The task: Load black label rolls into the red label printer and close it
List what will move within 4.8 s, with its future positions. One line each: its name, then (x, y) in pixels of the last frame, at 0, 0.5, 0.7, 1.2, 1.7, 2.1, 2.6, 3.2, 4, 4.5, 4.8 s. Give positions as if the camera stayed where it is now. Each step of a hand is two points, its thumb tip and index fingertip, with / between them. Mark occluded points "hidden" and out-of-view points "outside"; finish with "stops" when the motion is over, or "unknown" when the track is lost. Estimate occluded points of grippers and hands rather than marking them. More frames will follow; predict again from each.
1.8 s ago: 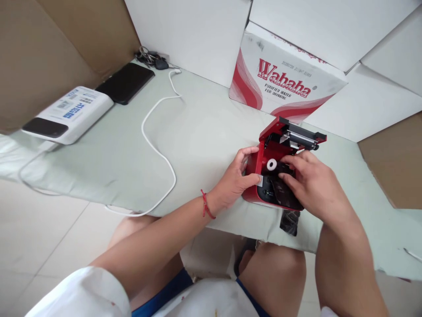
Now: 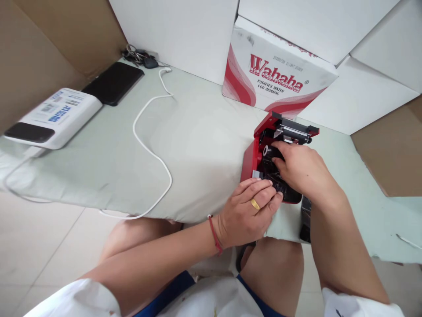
red and black label printer: (269, 162) (269, 162) (269, 162) (271, 167) (277, 166) (277, 165) (275, 165) (273, 162) stops
black label roll: (306, 220) (306, 220) (306, 220) (306, 220) (306, 220) (306, 220) (306, 220) (306, 220) (306, 220) (306, 220) (316, 197)
black label roll: (272, 154) (268, 165) (282, 187) (282, 187) (282, 187) (282, 187) (282, 187) (282, 187) (272, 162) (308, 191) (287, 220)
left hand: (268, 207)/(289, 201) (273, 203)/(288, 200) (276, 206)/(289, 209) (285, 214)/(290, 220) (249, 169)/(273, 160) (251, 168)/(268, 162) (260, 182)/(260, 129) (254, 178)/(249, 131) (260, 179)/(258, 144) (239, 180)/(239, 179) (238, 181)/(238, 179)
right hand: (278, 158)/(271, 150) (275, 156)/(265, 154) (331, 126)/(322, 110) (304, 164)/(292, 152) (304, 182)/(287, 174) (304, 185)/(287, 175) (292, 210)/(278, 202) (296, 210)/(280, 203) (270, 164)/(263, 157) (306, 193)/(298, 188) (317, 188)/(314, 184)

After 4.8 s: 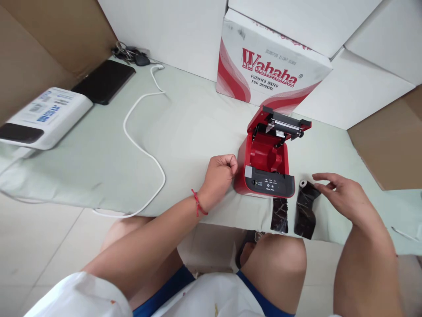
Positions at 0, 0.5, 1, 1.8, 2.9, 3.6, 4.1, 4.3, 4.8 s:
black label roll: (309, 191) (328, 225) (262, 152) (261, 161) (261, 161) (261, 161) (265, 159) (262, 158) (324, 175)
left hand: (230, 177)/(231, 175) (230, 178)/(231, 176) (253, 204)/(271, 190) (262, 199)/(270, 199) (253, 167)/(258, 132) (241, 169)/(242, 129) (243, 171)/(244, 147) (244, 170)/(244, 149) (226, 178)/(230, 174)
right hand: (312, 182)/(309, 179) (336, 222)/(311, 213) (268, 155)/(259, 148) (293, 140)/(286, 128) (304, 175)/(277, 171) (290, 194)/(264, 198) (276, 155)/(263, 156) (266, 160)/(261, 160) (325, 180)/(320, 173)

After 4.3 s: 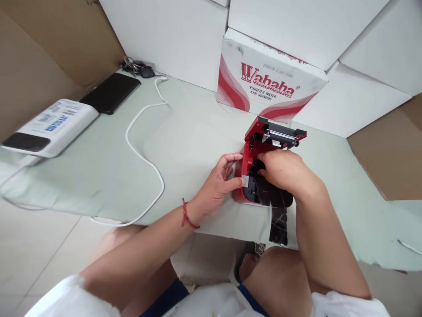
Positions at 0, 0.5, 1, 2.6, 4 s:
red and black label printer: (264, 165) (264, 168) (264, 168) (263, 173) (267, 172)
black label roll: (261, 167) (322, 186) (305, 194) stops
black label roll: (279, 225) (279, 225) (288, 205) (266, 179) (266, 179)
left hand: (243, 179)/(243, 158) (224, 188)/(228, 184) (220, 190)/(221, 188) (261, 214)/(273, 218) (253, 176)/(255, 149)
right hand: (265, 168)/(260, 169) (323, 191)/(319, 183) (284, 195)/(277, 191) (310, 159)/(291, 143) (286, 213)/(286, 180)

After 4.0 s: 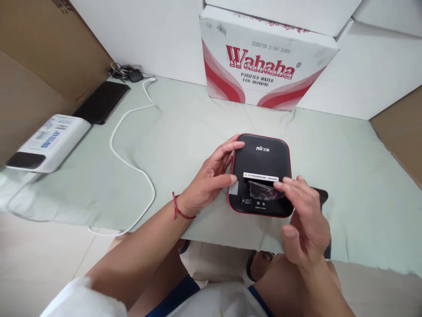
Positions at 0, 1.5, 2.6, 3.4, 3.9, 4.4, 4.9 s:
black label roll: (320, 197) (320, 197) (320, 197) (317, 195) (355, 204) (259, 162) (269, 198)
black label roll: (263, 190) (263, 190) (317, 186) (273, 243) stops
left hand: (242, 180)/(245, 147) (240, 190)/(239, 137) (221, 182)/(224, 171) (221, 190)/(220, 185) (225, 188)/(224, 185) (252, 227)/(259, 207) (253, 219)/(263, 223)
right hand: (283, 225)/(281, 185) (266, 205)/(263, 219) (327, 187)/(323, 166) (316, 196)/(310, 186) (350, 209)/(346, 188) (266, 166)/(260, 157) (262, 148)/(257, 147)

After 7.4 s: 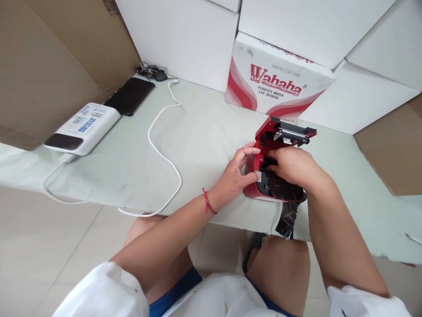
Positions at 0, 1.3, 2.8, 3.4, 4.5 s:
black label roll: (271, 164) (307, 236) stops
black label roll: (288, 219) hidden (280, 188) stops
left hand: (260, 176)/(260, 153) (245, 172)/(246, 167) (273, 204)/(287, 200) (258, 173)/(272, 161) (258, 176)/(258, 142)

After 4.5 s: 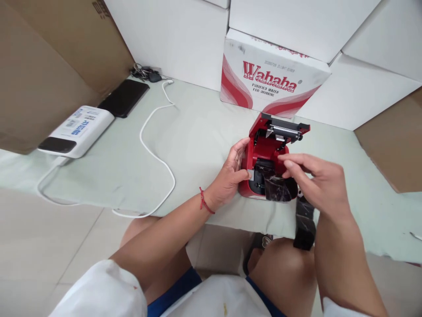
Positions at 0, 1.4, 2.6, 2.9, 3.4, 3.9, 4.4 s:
black label roll: (305, 211) (305, 211) (269, 163) (267, 162) (278, 184) stops
black label roll: (265, 166) hidden (298, 210) stops
left hand: (252, 175)/(252, 140) (253, 176)/(251, 150) (253, 176)/(249, 153) (255, 187)/(261, 161) (271, 203)/(280, 208) (269, 209)/(289, 201) (252, 171)/(269, 155)

